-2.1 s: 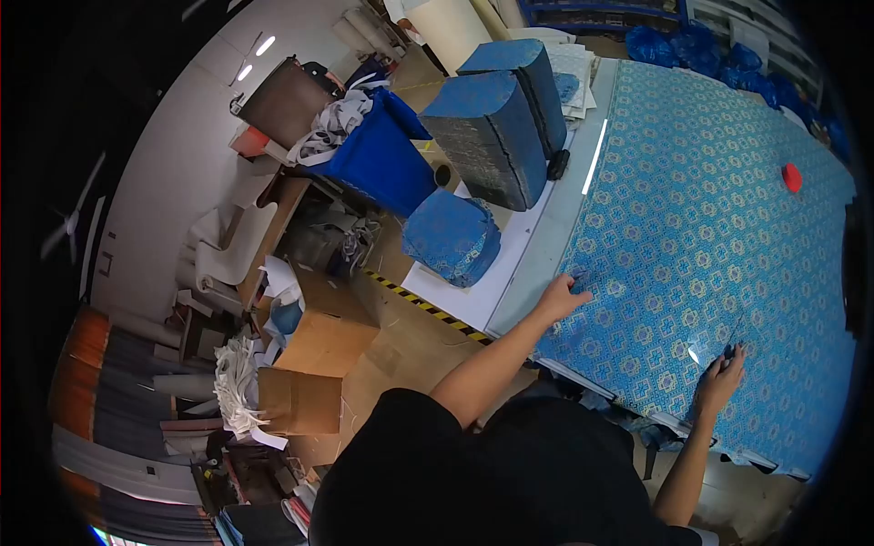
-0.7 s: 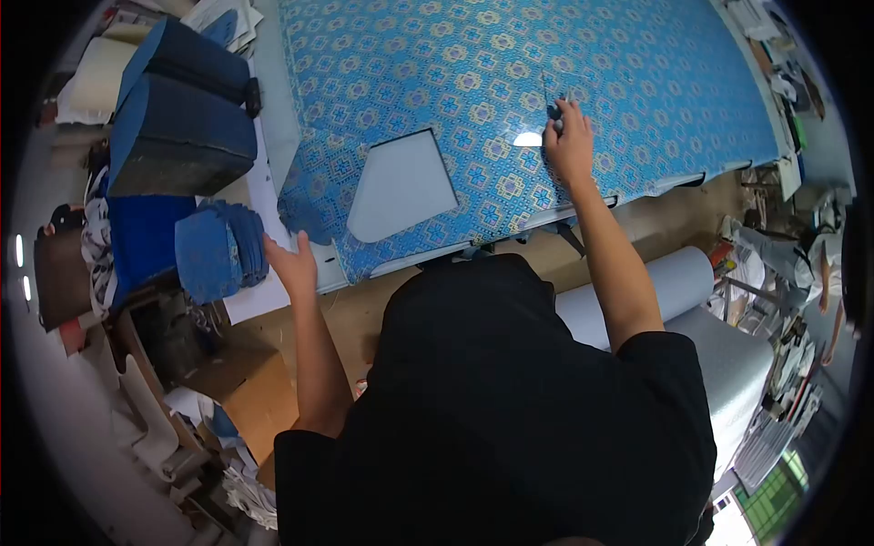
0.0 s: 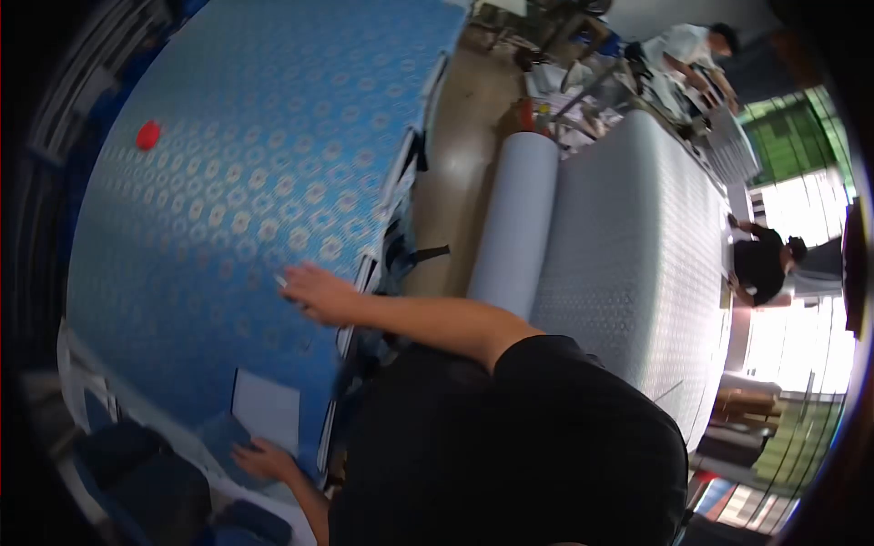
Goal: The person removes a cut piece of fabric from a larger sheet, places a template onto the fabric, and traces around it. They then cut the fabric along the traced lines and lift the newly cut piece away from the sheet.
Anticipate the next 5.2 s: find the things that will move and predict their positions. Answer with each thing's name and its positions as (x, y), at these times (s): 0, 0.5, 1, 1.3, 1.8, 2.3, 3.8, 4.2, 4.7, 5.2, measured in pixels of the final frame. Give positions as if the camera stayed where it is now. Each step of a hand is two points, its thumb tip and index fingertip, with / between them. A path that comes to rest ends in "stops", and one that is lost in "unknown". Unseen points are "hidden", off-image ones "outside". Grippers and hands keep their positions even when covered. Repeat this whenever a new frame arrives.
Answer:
clear plastic template: (265, 285) (265, 285) (265, 285) (265, 285) (265, 285) (254, 201) (274, 314) stops
small grey fabric snips: (284, 287) (280, 282) (288, 283) (285, 287) (273, 234) (267, 176) (327, 261) stops
left hand: (250, 439)/(231, 445) (246, 439)/(230, 447) (252, 436)/(235, 442) (252, 438)/(235, 441) (272, 436)/(261, 433) (327, 282)/(291, 280) (318, 325)/(278, 328) (318, 326)/(277, 329) unknown
right hand: (306, 310)/(284, 292) (300, 308)/(282, 293) (303, 302)/(286, 288) (300, 301)/(279, 287) (283, 245)/(265, 230) (269, 183)/(256, 169) (325, 275)/(319, 261) stops

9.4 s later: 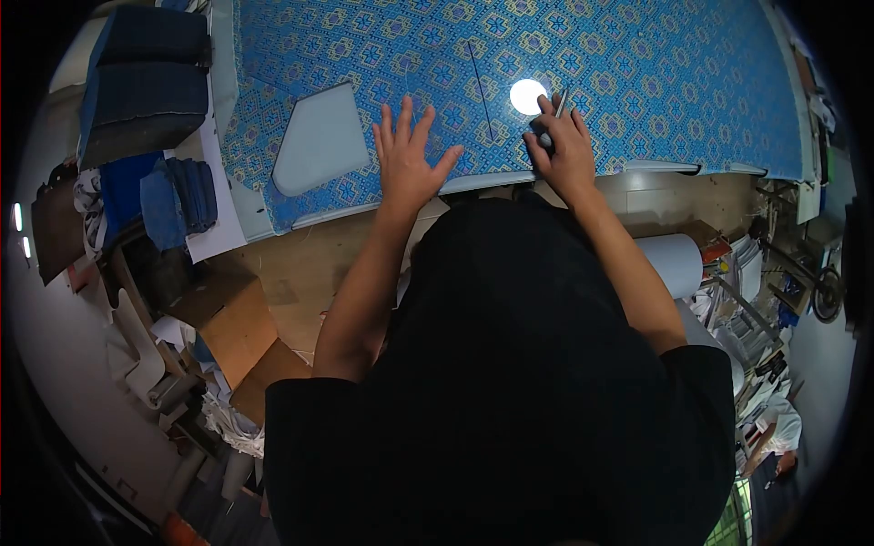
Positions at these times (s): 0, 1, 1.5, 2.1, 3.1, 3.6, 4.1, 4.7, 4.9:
small grey fabric snips: (542, 134) (542, 134) (542, 134) (543, 135) (571, 125) (622, 129) (582, 140) (579, 136) (575, 130)
right hand: (530, 136)/(538, 124) (528, 135)/(538, 124) (528, 135)/(538, 124) (529, 135)/(539, 125) (557, 123)/(571, 115) (603, 120)/(605, 121) (571, 140)/(583, 133) (568, 135)/(580, 129) (563, 126)/(578, 122)

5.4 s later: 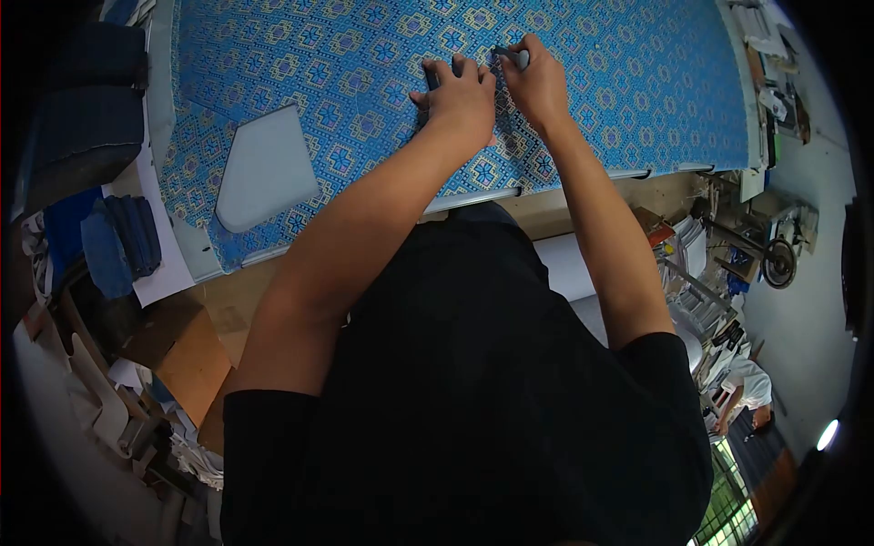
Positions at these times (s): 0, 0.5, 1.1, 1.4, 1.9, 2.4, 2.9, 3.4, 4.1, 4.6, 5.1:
small grey fabric snips: (513, 56) (520, 53) (495, 40) (436, 42) (405, 45) (357, 60) (346, 71) (345, 95) (381, 67) (366, 71) (385, 63)
left hand: (488, 136)/(483, 67) (482, 136)/(459, 69) (476, 137)/(454, 69) (467, 130)/(439, 66) (457, 126)/(404, 74) (455, 128)/(404, 74) unknown
right hand: (500, 58)/(514, 51) (511, 56)/(517, 46) (487, 51)/(482, 41) (432, 52)/(427, 39) (406, 58)/(401, 47) (363, 71)/(352, 66) (354, 81)/(346, 77) (357, 103)/(348, 99) (375, 80)/(373, 65) (363, 83)/(360, 67) (370, 76)/(377, 61)

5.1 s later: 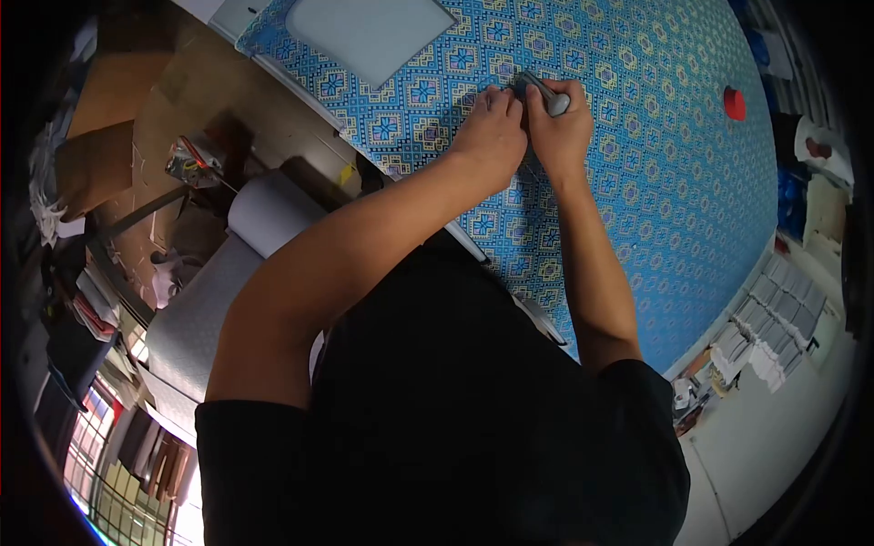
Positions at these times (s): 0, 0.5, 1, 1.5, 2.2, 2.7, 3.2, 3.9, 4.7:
small grey fabric snips: (546, 94) (529, 97) (533, 87) (558, 88) (467, 140) (456, 141) (453, 134) (462, 128) (444, 132)
right hand: (529, 86)/(544, 86) (516, 86)/(533, 94) (518, 75)/(536, 86) (538, 80)/(552, 80) (455, 151)/(456, 136) (449, 148)/(447, 135) (446, 144)/(446, 127) (456, 141)/(453, 128) (450, 145)/(447, 133)

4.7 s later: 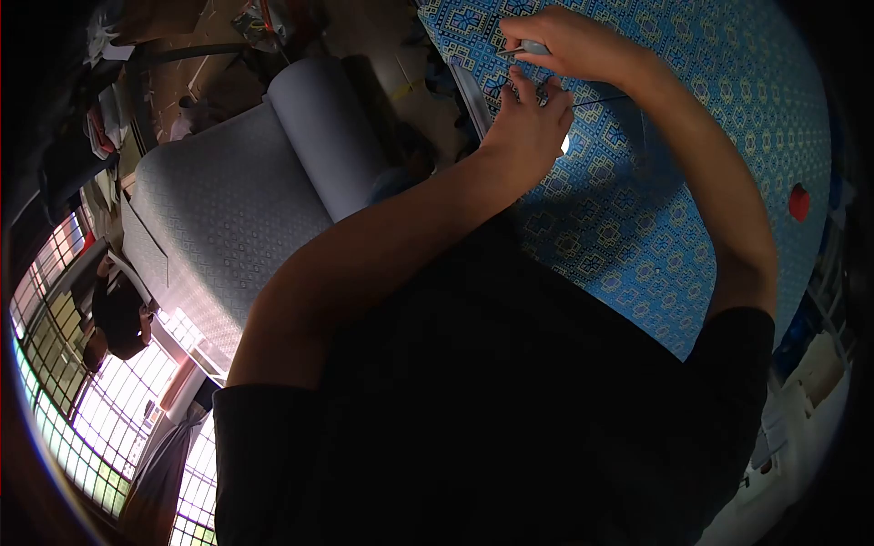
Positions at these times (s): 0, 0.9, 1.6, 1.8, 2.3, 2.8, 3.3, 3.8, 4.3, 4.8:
small grey fabric snips: (526, 48) (575, 201) (564, 203) (561, 195) (551, 158) (531, 107) (520, 76) (520, 75) (524, 76) (514, 65)
left hand: (552, 146)/(563, 94) (561, 145)/(600, 67) (562, 149)/(604, 67) (561, 149)/(604, 68) (567, 96)/(590, 76) (531, 67)/(604, 76) (565, 65)/(606, 77) (538, 53)/(603, 74) (570, 63)/(613, 85) (562, 74)/(604, 95)
right hand: (526, 62)/(529, 51) (567, 214)/(577, 202) (563, 214)/(572, 210) (559, 205)/(569, 199) (543, 160)/(555, 156) (521, 106)/(534, 97) (507, 71)/(525, 65) (514, 74)/(528, 70) (510, 65)/(525, 63) (506, 56)/(523, 58)

